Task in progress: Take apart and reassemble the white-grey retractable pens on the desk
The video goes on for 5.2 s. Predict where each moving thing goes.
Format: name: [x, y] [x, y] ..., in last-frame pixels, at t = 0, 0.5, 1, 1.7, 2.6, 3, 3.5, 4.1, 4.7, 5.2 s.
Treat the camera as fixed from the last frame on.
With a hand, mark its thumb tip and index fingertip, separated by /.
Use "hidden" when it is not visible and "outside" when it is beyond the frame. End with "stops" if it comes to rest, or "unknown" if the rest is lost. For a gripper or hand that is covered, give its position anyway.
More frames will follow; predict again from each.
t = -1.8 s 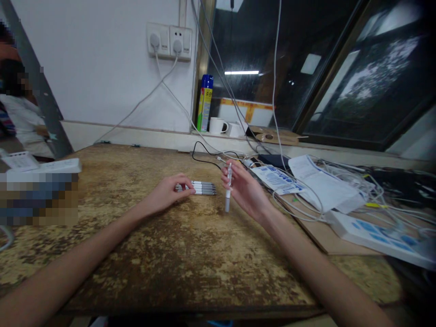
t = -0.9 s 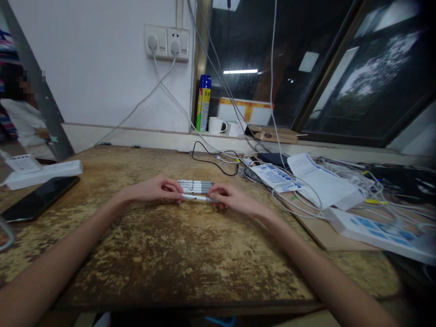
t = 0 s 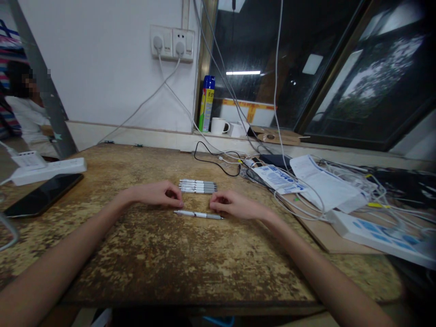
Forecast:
left hand: [184, 207]/[180, 210] [186, 188]/[178, 196] [147, 166]/[144, 165] [120, 166]/[106, 162] [193, 193]/[194, 190] [195, 194]/[196, 192] [198, 194]/[197, 198] [197, 192]/[196, 197] [199, 193]/[195, 201] [199, 191]/[190, 205]
right hand: [210, 207]/[213, 213] [212, 200]/[215, 204] [213, 198]/[215, 202] [216, 193]/[217, 196] [213, 193]/[212, 193] [213, 192]/[213, 193] [210, 192]/[212, 202] [208, 195]/[207, 192] [205, 197]/[205, 196] [206, 194]/[206, 198]

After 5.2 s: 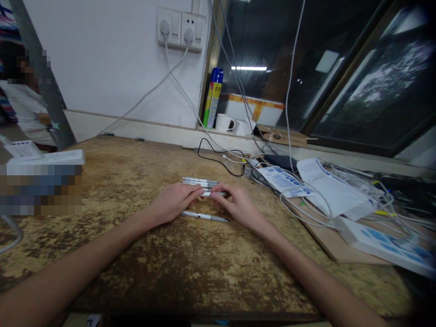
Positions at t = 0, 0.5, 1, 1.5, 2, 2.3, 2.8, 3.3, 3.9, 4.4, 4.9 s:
white-grey retractable pen: [206, 193] [207, 194] [204, 190] [199, 184] [195, 182] [197, 183] [198, 182] [188, 177] stops
left hand: [203, 191]/[194, 205] [207, 191]/[201, 206] [202, 186]/[201, 201] [199, 186]/[206, 184] [195, 183]/[203, 182] [198, 186]/[207, 184] [199, 184]/[207, 180] [193, 177]/[198, 175] stops
right hand: [211, 194]/[210, 198] [215, 196]/[214, 195] [215, 192]/[212, 190] [224, 182]/[219, 181] [229, 178]/[226, 179] [223, 180]/[219, 189] [225, 179]/[220, 189] [232, 174]/[229, 182] [227, 179]/[226, 180] [232, 176]/[228, 187] [228, 179]/[226, 180]

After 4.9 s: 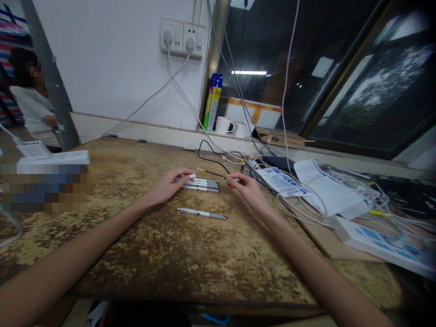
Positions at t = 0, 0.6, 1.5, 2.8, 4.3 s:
white-grey retractable pen: [187, 177] [189, 178] [200, 186] [204, 190] [203, 188]
left hand: [194, 178]/[197, 177] [193, 178]/[197, 177] [200, 189]/[204, 185] [205, 194]/[209, 190] [203, 190]/[207, 187]
right hand: [226, 178]/[224, 180] [227, 177]/[225, 182] [220, 181]/[214, 191] [217, 183]/[212, 187] [215, 188]/[218, 197]

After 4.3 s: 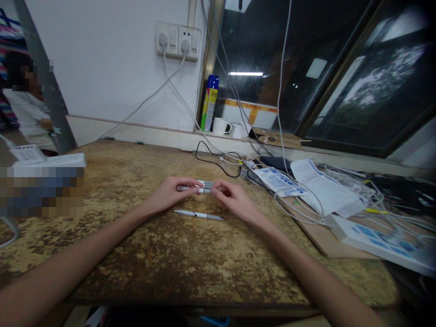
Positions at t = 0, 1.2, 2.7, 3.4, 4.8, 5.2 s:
white-grey retractable pen: [200, 190] [185, 185] [198, 186] [198, 185] [241, 182] [241, 182]
left hand: [200, 191]/[204, 188] [194, 177]/[196, 187] [201, 187]/[203, 196] [203, 185]/[193, 198] [193, 187]/[191, 192] [193, 188]/[191, 193]
right hand: [212, 189]/[215, 198] [210, 187]/[207, 197] [206, 193]/[213, 197] [222, 177]/[208, 184] [260, 162]/[259, 162] [260, 161]/[259, 162]

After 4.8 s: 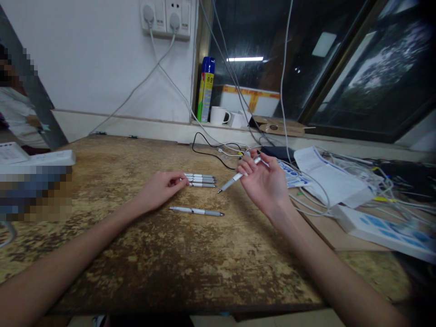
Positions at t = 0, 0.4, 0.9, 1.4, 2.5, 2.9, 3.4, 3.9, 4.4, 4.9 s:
white-grey retractable pen: [240, 175] [240, 174] [239, 175] [240, 174] [238, 173] [196, 189] [195, 193] [194, 204] stops
left hand: [188, 182]/[187, 188] [188, 183]/[187, 188] [189, 185]/[187, 190] [190, 185]/[187, 191] [192, 185]/[192, 189] [202, 194]/[203, 188] [182, 194]/[183, 191] [179, 206]/[182, 206] [177, 180]/[177, 179] [181, 187]/[180, 185]
right hand: [260, 152]/[260, 152] [261, 151]/[260, 152] [261, 150]/[260, 151] [261, 150]/[259, 151] [249, 150]/[250, 160] [203, 193]/[202, 187] [214, 191]/[211, 193] [211, 204]/[208, 207] [216, 192]/[217, 197] [213, 189]/[213, 186]

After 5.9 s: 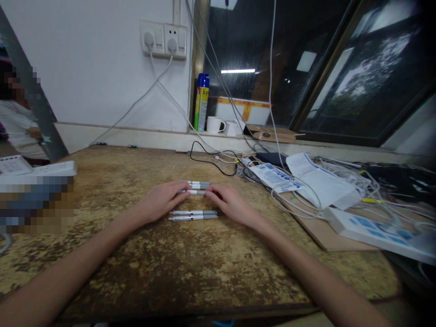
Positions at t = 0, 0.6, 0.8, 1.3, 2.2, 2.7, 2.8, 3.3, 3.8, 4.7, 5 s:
white-grey retractable pen: [196, 193] [194, 195] [194, 197] [195, 197] [196, 197] [196, 191] [195, 190] [186, 184] [185, 182] [179, 184] [178, 184]
left hand: [191, 194]/[192, 195] [189, 193]/[187, 199] [189, 195]/[185, 206] [191, 196]/[192, 199] [193, 196]/[189, 205] [191, 189]/[188, 204] [191, 191]/[197, 195] [186, 187]/[194, 183] [184, 185]/[192, 179] stops
right hand: [205, 194]/[205, 201] [204, 195]/[205, 205] [205, 196]/[205, 204] [202, 195]/[202, 199] [199, 197]/[199, 201] [205, 192]/[203, 189] [206, 191]/[204, 187] [217, 178]/[214, 180] [218, 175]/[216, 187] [218, 179]/[217, 178] [219, 179]/[217, 178]

